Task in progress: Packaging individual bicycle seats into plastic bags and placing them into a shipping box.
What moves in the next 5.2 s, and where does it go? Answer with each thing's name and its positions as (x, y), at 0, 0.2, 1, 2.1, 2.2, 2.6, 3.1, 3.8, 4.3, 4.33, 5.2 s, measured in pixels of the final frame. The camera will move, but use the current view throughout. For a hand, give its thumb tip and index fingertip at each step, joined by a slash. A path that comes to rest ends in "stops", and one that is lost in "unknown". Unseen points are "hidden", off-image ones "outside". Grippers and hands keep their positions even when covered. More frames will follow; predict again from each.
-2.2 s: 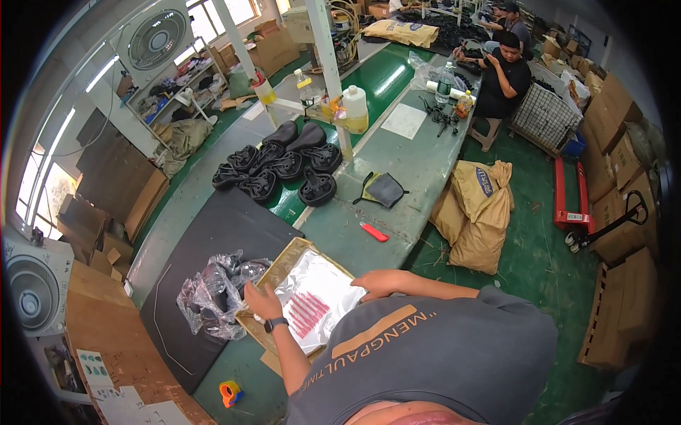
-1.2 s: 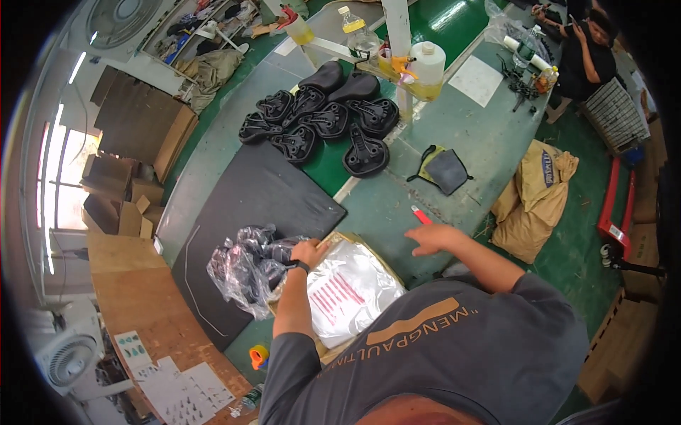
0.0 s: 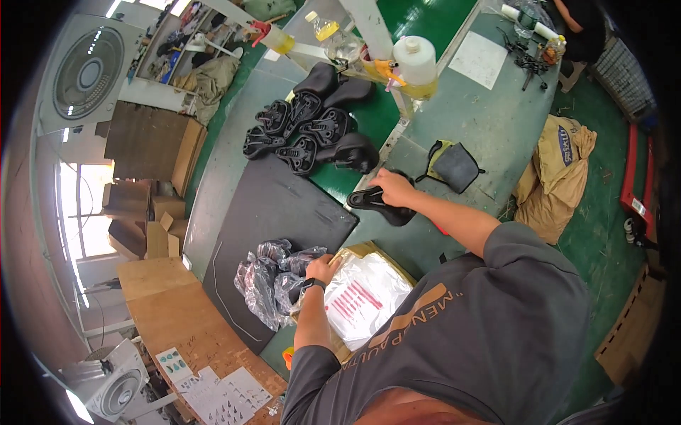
black bicycle seat: (385, 201) (388, 224) (412, 248) (440, 278) (439, 277) (440, 267) (423, 279) (387, 310) (378, 327) (381, 323) (278, 289)
clear plastic bag with red print: hidden hidden hidden (357, 300) (356, 301) (355, 301) (357, 322) (374, 350) (342, 334) (343, 336) (273, 290)
left hand: (339, 259)/(333, 258) (339, 258)/(330, 256) (343, 261)/(331, 259) (391, 272)/(389, 274) (389, 274)/(390, 274) (380, 274)/(385, 275) (368, 299)/(369, 299) (360, 330)/(365, 330) (343, 327)/(350, 322) (350, 332)/(355, 326) (283, 295)/(275, 300)
right hand: (386, 192)/(370, 181) (401, 221)/(387, 206) (427, 277)/(427, 253) (441, 296)/(441, 290) (442, 295)/(442, 287) (444, 288)/(446, 272) (435, 299)/(435, 279) (409, 320)/(404, 311) (415, 336)/(406, 301) (415, 330)/(407, 296) (407, 289)/(396, 267)

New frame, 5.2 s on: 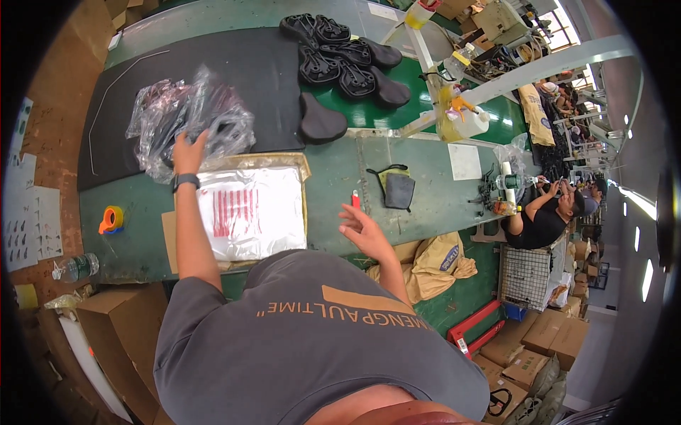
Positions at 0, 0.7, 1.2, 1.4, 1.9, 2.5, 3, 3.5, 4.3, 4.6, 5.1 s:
black bicycle seat: (213, 122) (208, 103) (207, 117) (208, 126) stops
black bicycle seat: (320, 120) (326, 118) (407, 197) (391, 251) (339, 250) (335, 248) (346, 217) (279, 228) (346, 229) (306, 234) (283, 211)
clear plastic bag with red print: (211, 117) (209, 101) (208, 115) (209, 122) stops
clear plastic bag with red print: (247, 210) (247, 210) (247, 210) (247, 210) (246, 205) (246, 203) (254, 208) (239, 226) (272, 209) (290, 217) (296, 191)
left hand: (203, 134)/(183, 132) (194, 150)/(176, 144) (208, 166)/(186, 158) (250, 191)/(233, 178) (291, 211)/(283, 211) (278, 206)/(278, 206) (249, 204)/(250, 209) (275, 244)/(277, 242) (228, 225)/(236, 228) (294, 260)/(298, 256) (296, 234)/(288, 211)
right hand: (342, 227)/(344, 203) (333, 123)/(333, 129) (417, 203)/(394, 185) (416, 246)/(393, 228) (344, 259)/(332, 259) (330, 264)/(326, 264) (344, 249)/(341, 232) (302, 260)/(295, 235) (340, 274)/(331, 251) (315, 266)/(342, 223) (312, 268)/(315, 240)

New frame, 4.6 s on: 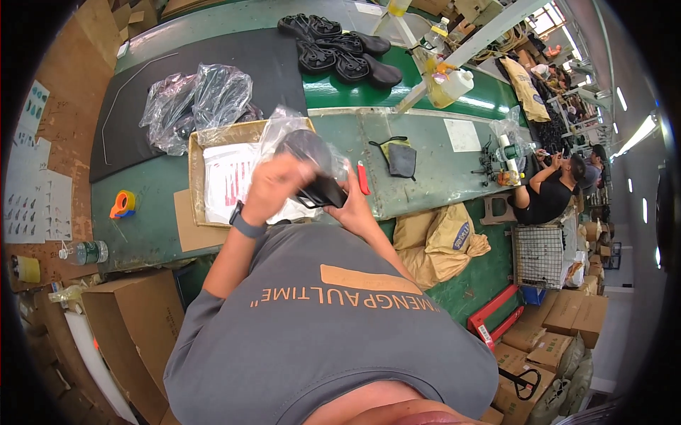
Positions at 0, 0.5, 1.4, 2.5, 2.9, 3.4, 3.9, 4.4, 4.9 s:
black bicycle seat: (314, 170) (292, 138) hidden hidden hidden hidden hidden hidden hidden
black bicycle seat: (352, 67) (352, 67) (352, 67) (351, 63) (337, 70) (340, 156) (361, 155) (341, 157) (348, 172)
clear plastic bag with red print: (298, 149) (302, 136) hidden hidden hidden hidden hidden hidden hidden
clear plastic bag with red print: hidden hidden (348, 172) (289, 154) (278, 158) (276, 165) (283, 173) (299, 197) (347, 139)
left hand: (304, 172)/(307, 174) (304, 162)/(296, 148) (297, 159)/(284, 139) (284, 143)/(282, 145) (282, 142)/(282, 146) (286, 146)/(282, 144) (266, 133)/(269, 145) (304, 138)/(314, 135) (358, 175)/(359, 172)
right hand: (325, 208)/(347, 164) (322, 200)/(323, 173) (381, 171)/(364, 162) (350, 59)/(353, 62) (362, 76)/(347, 76) (343, 175)/(364, 160) (385, 189)/(360, 176) (351, 208)/(360, 172) (356, 204)/(370, 169)

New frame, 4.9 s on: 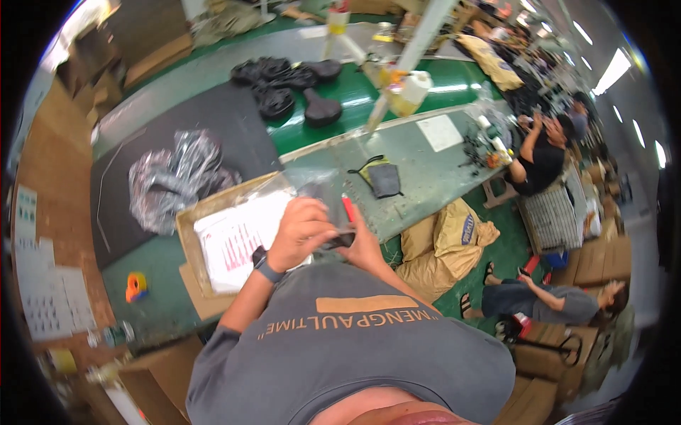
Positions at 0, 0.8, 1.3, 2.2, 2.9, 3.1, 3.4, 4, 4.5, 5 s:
black bicycle seat: (328, 218) (196, 160) stops
black bicycle seat: (321, 108) (321, 108) (305, 118) (321, 204) (308, 196) (308, 212) (312, 211) (342, 224) (339, 216) (293, 208)
clear plastic bag with red print: (311, 197) (194, 159) stops
clear plastic bag with red print: hidden hidden hidden (247, 234) (249, 237) (246, 237) (245, 237) (249, 237) (251, 237) (254, 246)
bicycle seat in clear plastic wrap: (221, 181) (249, 155) stops
left hand: (328, 231)/(328, 228) (225, 161)/(223, 165) (230, 174)/(227, 174) (267, 208)/(256, 196) (295, 228)/(289, 228) (285, 227)/(284, 229) (275, 236)/(274, 234) (274, 229)/(273, 237) (262, 229)/(265, 230) (289, 240)/(294, 240)
right hand: (343, 246)/(348, 210) (325, 174)/(325, 163) (303, 102)/(320, 90) (328, 215)/(334, 199) (308, 223)/(311, 183) (298, 218)/(304, 191) (316, 228)/(311, 214) (357, 242)/(362, 222) (355, 238)/(357, 219) (316, 242)/(307, 229)

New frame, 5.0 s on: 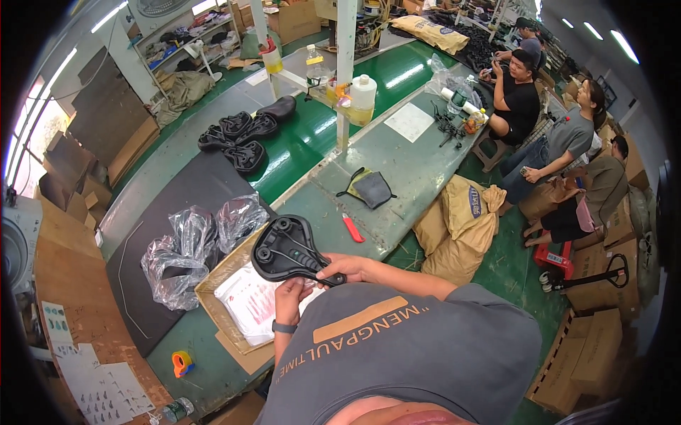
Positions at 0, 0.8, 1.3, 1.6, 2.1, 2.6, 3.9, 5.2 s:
black bicycle seat: (289, 251) (283, 220) (277, 226) (237, 188) (193, 225) (194, 214) (196, 236) (196, 236)
black bicycle seat: (246, 156) (246, 156) (246, 156) (246, 156) (239, 155) (262, 178) (333, 239) (289, 246)
clear plastic bag with red print: (268, 295) (293, 266) (267, 223) (245, 193) (195, 230) (195, 216) (195, 234) (195, 234)
clear plastic bag with red print: hidden hidden hidden hidden (259, 274) (259, 274) (268, 291) (256, 297)
left hand: (298, 279)/(303, 278) (275, 245)/(283, 245) (290, 239)/(293, 240) (255, 229)/(244, 229) (209, 260)/(199, 263) (209, 255)/(202, 257) (278, 272)/(283, 272) (303, 292)/(300, 286)
right hand: (319, 274)/(308, 265) (331, 257)/(316, 249) (323, 246)/(314, 216) (280, 233)/(276, 212) (235, 159)/(242, 148) (279, 156)/(266, 168) (354, 256)/(350, 245) (310, 271)/(299, 270)

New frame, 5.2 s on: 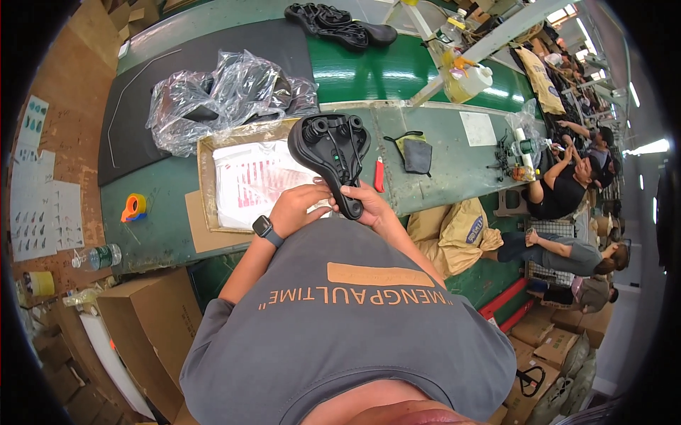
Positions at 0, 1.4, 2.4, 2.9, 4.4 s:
black bicycle seat: (331, 152) (362, 142) (396, 130) (344, 158) (221, 75)
black bicycle seat: (349, 35) (349, 35) (349, 35) (349, 35) (355, 55)
clear plastic bag with red print: (271, 181) (283, 180) (316, 164) (337, 139) (208, 95)
left hand: (324, 205)/(326, 197) (336, 188)/(331, 183) (267, 141)/(274, 143) (340, 148)/(343, 154) (233, 122)/(209, 117)
right hand: (344, 188)/(329, 180) (363, 189)/(363, 170) (381, 180)/(377, 166) (356, 196)/(374, 155) (346, 46)/(349, 57)

